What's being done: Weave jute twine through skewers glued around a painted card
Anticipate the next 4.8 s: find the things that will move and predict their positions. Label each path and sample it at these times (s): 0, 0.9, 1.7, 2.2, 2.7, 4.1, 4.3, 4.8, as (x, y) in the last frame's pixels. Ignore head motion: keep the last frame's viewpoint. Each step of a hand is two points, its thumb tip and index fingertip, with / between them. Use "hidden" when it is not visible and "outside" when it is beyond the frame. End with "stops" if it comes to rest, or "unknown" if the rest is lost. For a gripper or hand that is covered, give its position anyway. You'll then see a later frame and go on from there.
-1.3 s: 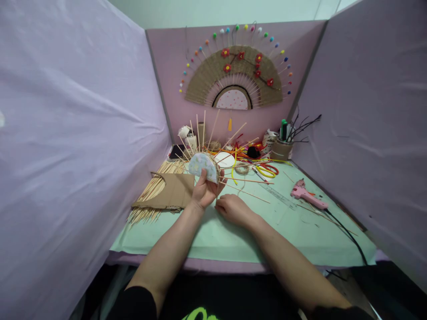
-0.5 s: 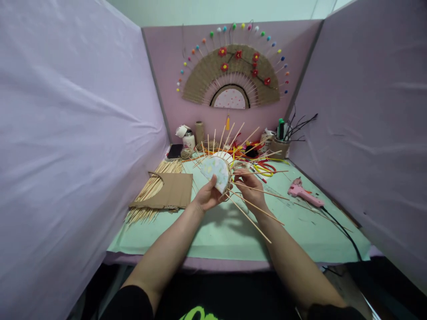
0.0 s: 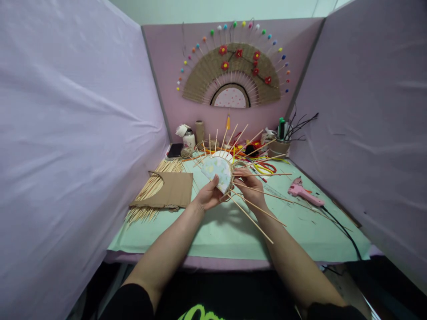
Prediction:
painted semicircular card with skewers: (218, 172) (217, 172) (205, 166) (204, 164) hidden (193, 162) (199, 163) (226, 178)
long strand of jute twine: (234, 178) (233, 182) (221, 186) (223, 187) (224, 187) (248, 173) (249, 173) (244, 174)
left hand: (217, 174)/(227, 175) (218, 174)/(226, 172) (208, 167)/(215, 164) (216, 172)/(213, 163) unknown
right hand: (234, 180)/(234, 175) (232, 182)/(233, 174) (226, 184)/(225, 185) (223, 185)/(222, 195) (220, 188)/(221, 193) (269, 170)/(271, 170) (270, 167)/(273, 164) (249, 170)/(252, 163)

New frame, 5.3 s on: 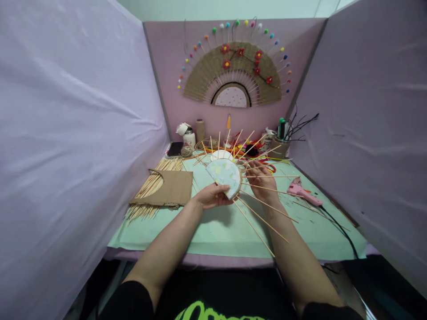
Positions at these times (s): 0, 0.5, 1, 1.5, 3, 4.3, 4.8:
painted semicircular card with skewers: (225, 176) (220, 173) (219, 172) (202, 165) (227, 176) (217, 167) (216, 168)
left hand: (230, 188)/(234, 184) (223, 182)/(231, 179) (223, 183)/(230, 179) (212, 173)/(215, 168) (227, 191)/(237, 186) (219, 178)/(224, 173) (215, 177)/(223, 173)
right hand: (251, 168)/(256, 162) (259, 168)/(263, 161) (260, 168)/(265, 161) (272, 165)/(272, 162) (257, 167)/(261, 162) stops

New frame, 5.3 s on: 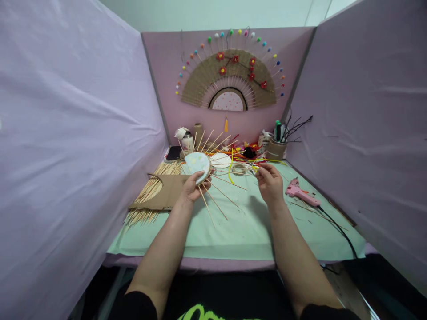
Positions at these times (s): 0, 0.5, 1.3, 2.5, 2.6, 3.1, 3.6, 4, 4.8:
painted semicircular card with skewers: (198, 166) (214, 170) (221, 173) (209, 174) (205, 172) (206, 176) (209, 175) (213, 176) (226, 189)
long strand of jute twine: (244, 164) (247, 165) (250, 168) (245, 166) (245, 165) (249, 168) (251, 167) (255, 168) (245, 175)
left hand: (205, 173)/(209, 168) (214, 182)/(221, 178) (218, 178)/(229, 181) (209, 182)/(219, 168) (206, 179)/(214, 165) (203, 185)/(218, 174) (207, 182)/(218, 171) (209, 184)/(222, 176) (219, 195)/(240, 193)
right hand: (260, 168)/(261, 165) (257, 168)/(260, 167) (259, 169)/(262, 169) (255, 169)/(258, 167) (255, 169)/(259, 166) (264, 170)/(265, 166) (267, 170)/(270, 164) (270, 166)/(274, 163) (248, 171)/(250, 171)

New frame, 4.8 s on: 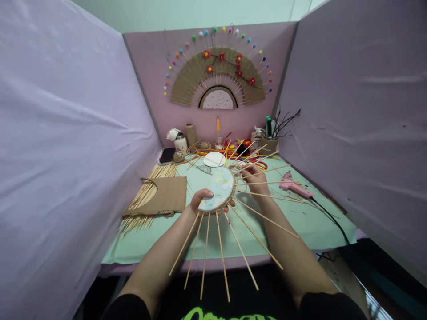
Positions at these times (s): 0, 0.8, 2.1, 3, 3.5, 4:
painted semicircular card with skewers: (220, 188) (218, 186) (205, 173) (188, 167) (197, 170) (195, 169)
long strand of jute twine: (238, 172) (233, 169) (227, 176) (235, 164) (247, 163) (238, 164)
left hand: (212, 195)/(234, 191) (214, 182)/(232, 184) (210, 174)/(206, 169) (193, 168)/(189, 166) (204, 172)/(199, 168) (201, 171)/(196, 167)
right hand: (240, 169)/(242, 168) (234, 174)/(234, 164) (227, 176)/(227, 170) (247, 166)/(248, 164) (261, 163)/(262, 160) (248, 166)/(247, 164)

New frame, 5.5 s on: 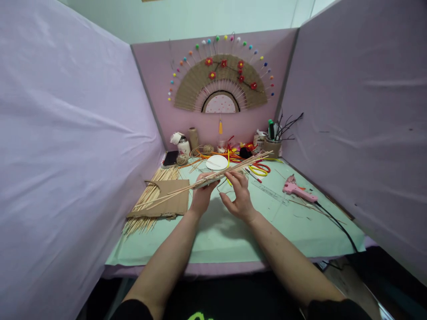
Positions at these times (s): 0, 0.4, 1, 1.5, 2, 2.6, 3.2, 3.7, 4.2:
painted semicircular card with skewers: hidden (209, 181) (197, 173) (195, 171) (186, 169) (195, 172) (188, 170) (194, 169) (191, 173)
long strand of jute twine: (220, 187) (221, 187) (221, 182) (220, 182) (234, 170) (249, 164) (223, 177) (218, 181) (222, 183)
right hand: (222, 193)/(226, 173) (222, 192)/(225, 174) (223, 184)/(225, 182) (223, 185)/(219, 188) (247, 170)/(249, 168) (264, 165)/(264, 163) (229, 184)/(228, 186) (218, 193)/(219, 186) (231, 182)/(228, 185)

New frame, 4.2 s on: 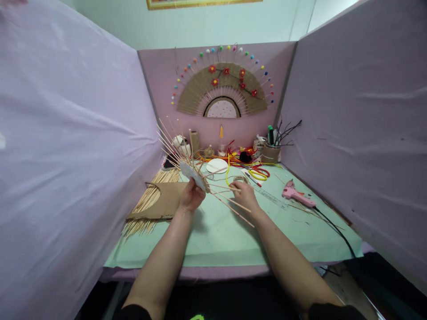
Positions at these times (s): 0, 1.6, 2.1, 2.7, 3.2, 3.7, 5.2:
painted semicircular card with skewers: (193, 176) (191, 186) (195, 185) (196, 186) (198, 183) (201, 182) (202, 189)
long strand of jute twine: (223, 187) (224, 211) stops
small coil of jute twine: (240, 180) (240, 180) (240, 180) (240, 180) (257, 201) (236, 162) hidden
short yellow cord: (228, 171) (215, 174) (226, 121) hidden hidden hidden hidden
left hand: (193, 176)/(196, 172) (187, 177)/(190, 174) (191, 176)/(195, 175) (191, 176)/(194, 174) (198, 179)/(202, 177) (202, 179)/(207, 176) (200, 179)/(201, 180)
right hand: (233, 186)/(229, 189) (220, 169)/(220, 171) (239, 121)/(232, 110) (244, 180)/(242, 175) (256, 193)/(252, 193) (245, 154)/(242, 154) (239, 169)/(241, 170)

